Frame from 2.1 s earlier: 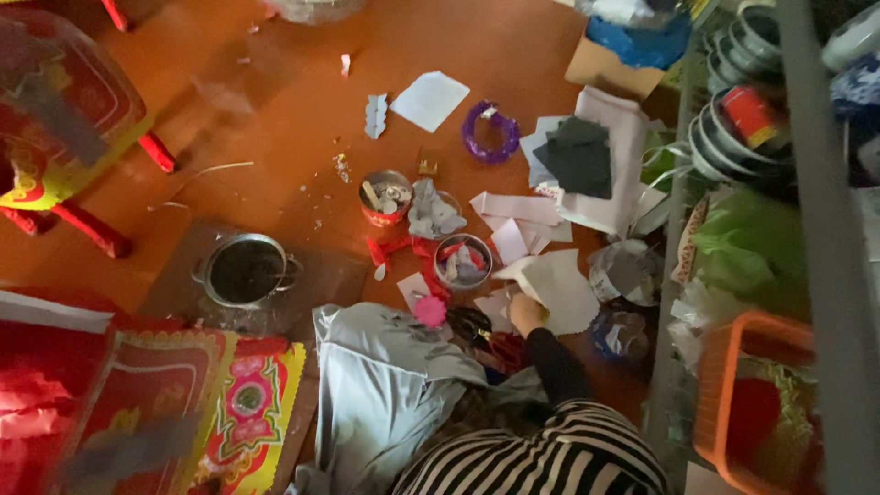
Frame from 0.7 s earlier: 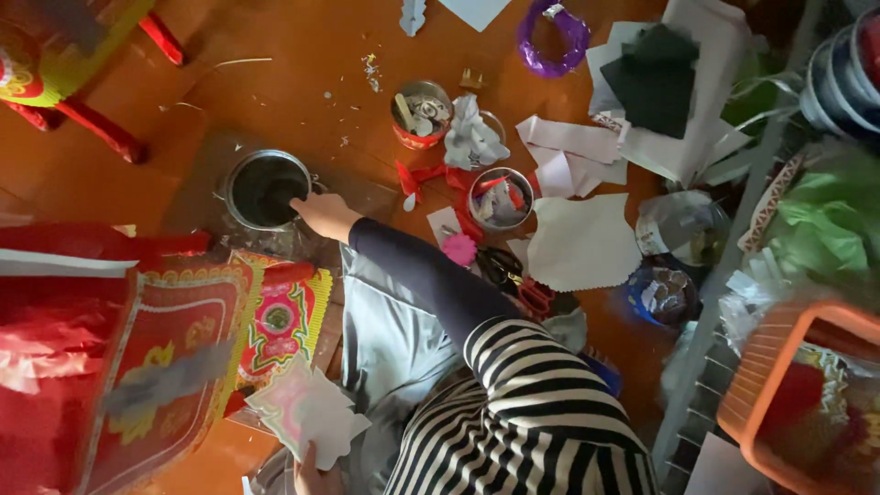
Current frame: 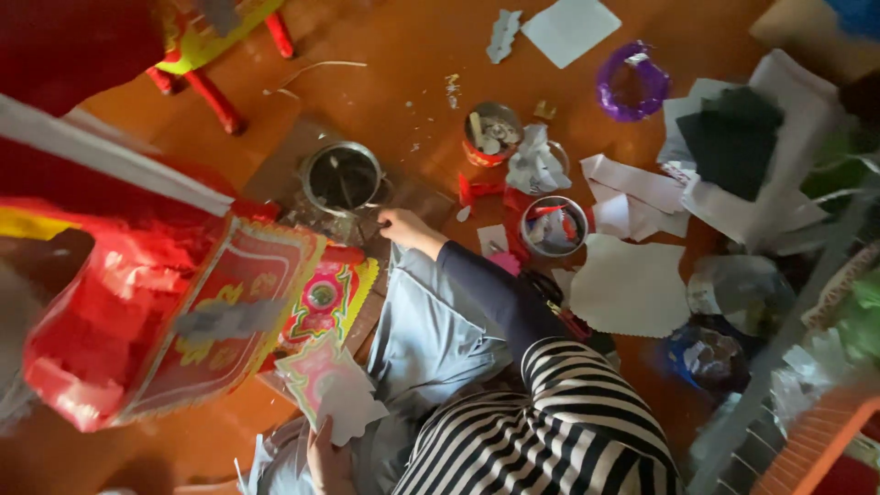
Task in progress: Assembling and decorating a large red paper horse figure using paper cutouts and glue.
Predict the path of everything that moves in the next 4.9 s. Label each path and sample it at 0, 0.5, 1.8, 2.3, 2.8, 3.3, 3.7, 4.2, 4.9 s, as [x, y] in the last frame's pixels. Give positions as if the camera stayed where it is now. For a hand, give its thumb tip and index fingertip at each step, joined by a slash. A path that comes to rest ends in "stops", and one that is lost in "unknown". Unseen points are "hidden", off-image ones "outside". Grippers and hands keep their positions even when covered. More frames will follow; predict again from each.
pink and green ornamental paper cutout: [330, 389] [333, 387] [300, 394] [306, 391] [306, 382] [306, 386] [312, 387] [313, 387] [322, 383]
wooden glue brush: [360, 208] [364, 217] [325, 296] [283, 397] [296, 424] [331, 412] [323, 388] [302, 422] [283, 382]
left hand: [336, 420]/[330, 406] [335, 419]/[326, 402] [297, 410]/[297, 401] [307, 408]/[310, 400] [306, 405]/[312, 394] [299, 407]/[308, 394] [308, 410]/[315, 397] [322, 401]/[314, 398] [322, 404]/[329, 395]
right hand: [380, 228]/[379, 220] [393, 224]/[385, 224] [357, 290]/[350, 294] [315, 384]/[295, 387] [347, 413]/[328, 408] [377, 403]/[364, 397] [373, 383]/[359, 376] [350, 406]/[334, 405] [323, 368]/[310, 368]

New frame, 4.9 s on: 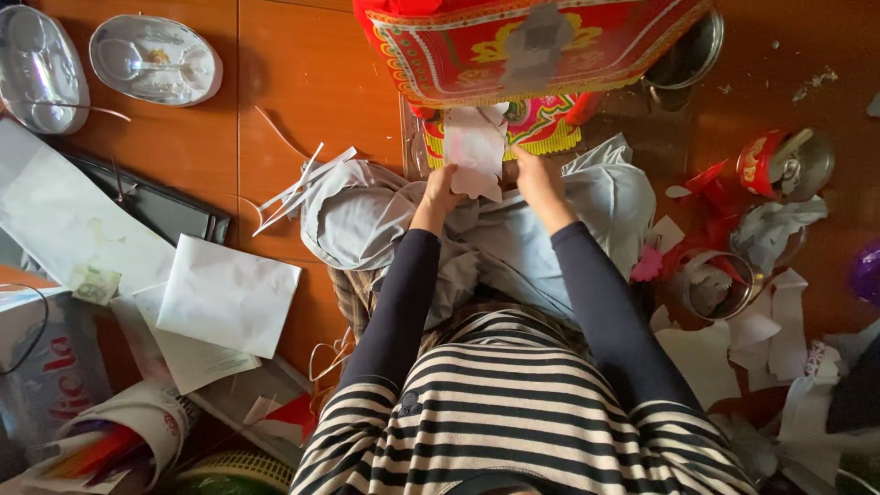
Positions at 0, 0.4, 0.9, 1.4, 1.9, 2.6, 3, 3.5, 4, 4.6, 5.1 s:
pink and green ornamental paper cutout: [474, 148] [480, 147] [473, 152] [473, 164] [469, 172] [525, 198] [552, 216] [533, 198] [540, 78] outside outside
wooden glue brush: [496, 129] [491, 154] [483, 188] [700, 177] [706, 92] [669, 85] stops
left hand: [456, 161]/[464, 162] [462, 160]/[469, 160] [455, 158]/[463, 152] [460, 162]/[473, 160] [429, 190]/[439, 193] [476, 191]/[492, 193] [466, 197]/[492, 186] [490, 203]/[494, 187] [474, 85]/[460, 26] outside outside
right hand: [520, 160]/[512, 144] [518, 156]/[511, 147] [513, 222]/[500, 205] [700, 229]/[702, 209] [701, 150]/[712, 129] [553, 226]/[550, 205] [571, 213]/[570, 199] [555, 228]/[550, 206] [624, 39]/[639, 13] outside outside

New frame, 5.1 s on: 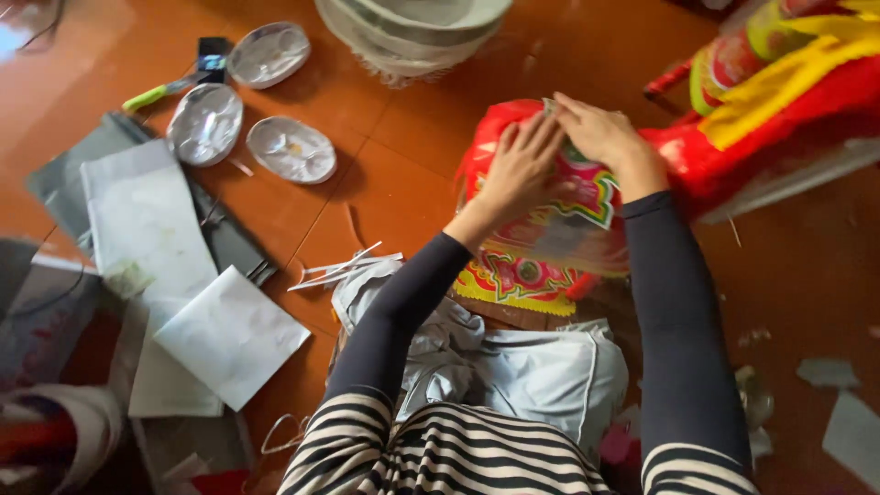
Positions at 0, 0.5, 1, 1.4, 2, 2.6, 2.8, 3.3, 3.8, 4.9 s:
pink and green ornamental paper cutout: [580, 172] [577, 159] [575, 150] [581, 153] [608, 141] [620, 150] stops
left hand: [575, 189]/[560, 122] [568, 183]/[559, 119] [555, 196]/[563, 114] [541, 198]/[559, 113] [581, 225]/[606, 183] [547, 217]/[553, 189] [533, 244]/[543, 213] [540, 357]/[558, 349] [562, 410]/[596, 403] [554, 411]/[588, 402]
right hand: [556, 110]/[558, 91] [567, 83]/[578, 111] [582, 198]/[597, 149] [596, 202]/[603, 158] [559, 313]/[561, 297] [567, 335]/[571, 320] [609, 350]/[613, 338] [644, 405]/[640, 409] [707, 385]/[741, 391] [714, 402]/[746, 403]

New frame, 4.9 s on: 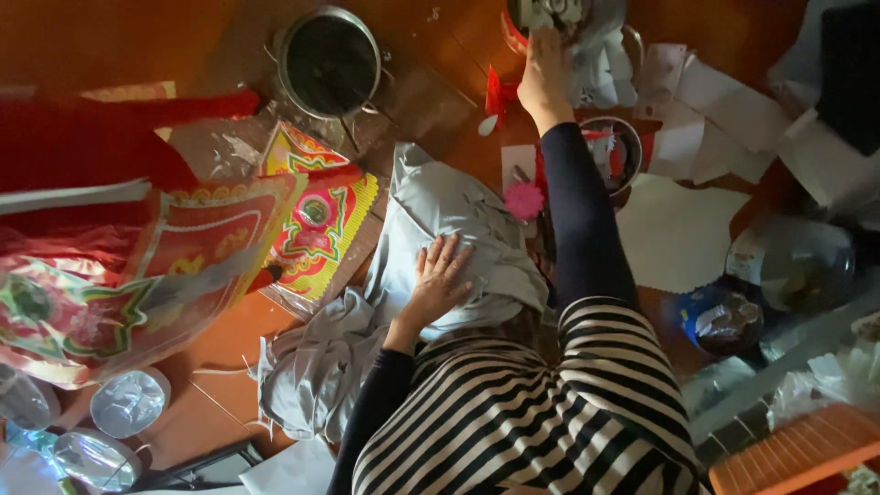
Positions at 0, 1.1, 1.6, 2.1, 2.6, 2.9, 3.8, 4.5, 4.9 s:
bunch of silver-white paper cutouts: [602, 58] [602, 48] [596, 39] [609, 44] [607, 52] [615, 71] stops
bunch of narrow gold foil strips: [497, 11] [497, 11] [497, 11] hidden hidden hidden [518, 16] outside [535, 13]
right hand: [528, 65]/[534, 28] [633, 75]/[626, 60] [582, 91]/[615, 46] [622, 67]/[637, 41] [618, 76]/[626, 52] [563, 61]/[555, 42] [541, 11]/[538, 8] [528, 20]/outside [550, 17]/outside

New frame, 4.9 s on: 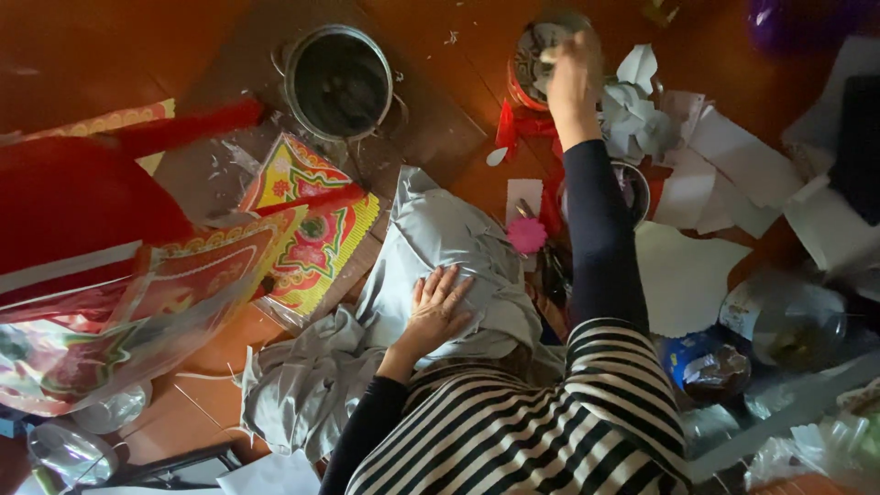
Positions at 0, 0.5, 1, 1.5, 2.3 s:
bunch of narrow gold foil strips: [553, 54] [546, 63] [539, 73] [531, 84] [531, 84]
small foil paper cutout: hidden hidden hidden [540, 64] [405, 235]
right hand: [567, 60]/[567, 40] [538, 53]/[535, 42] [535, 54]/[535, 50] [554, 66]/[557, 64] [406, 252]/[407, 249]

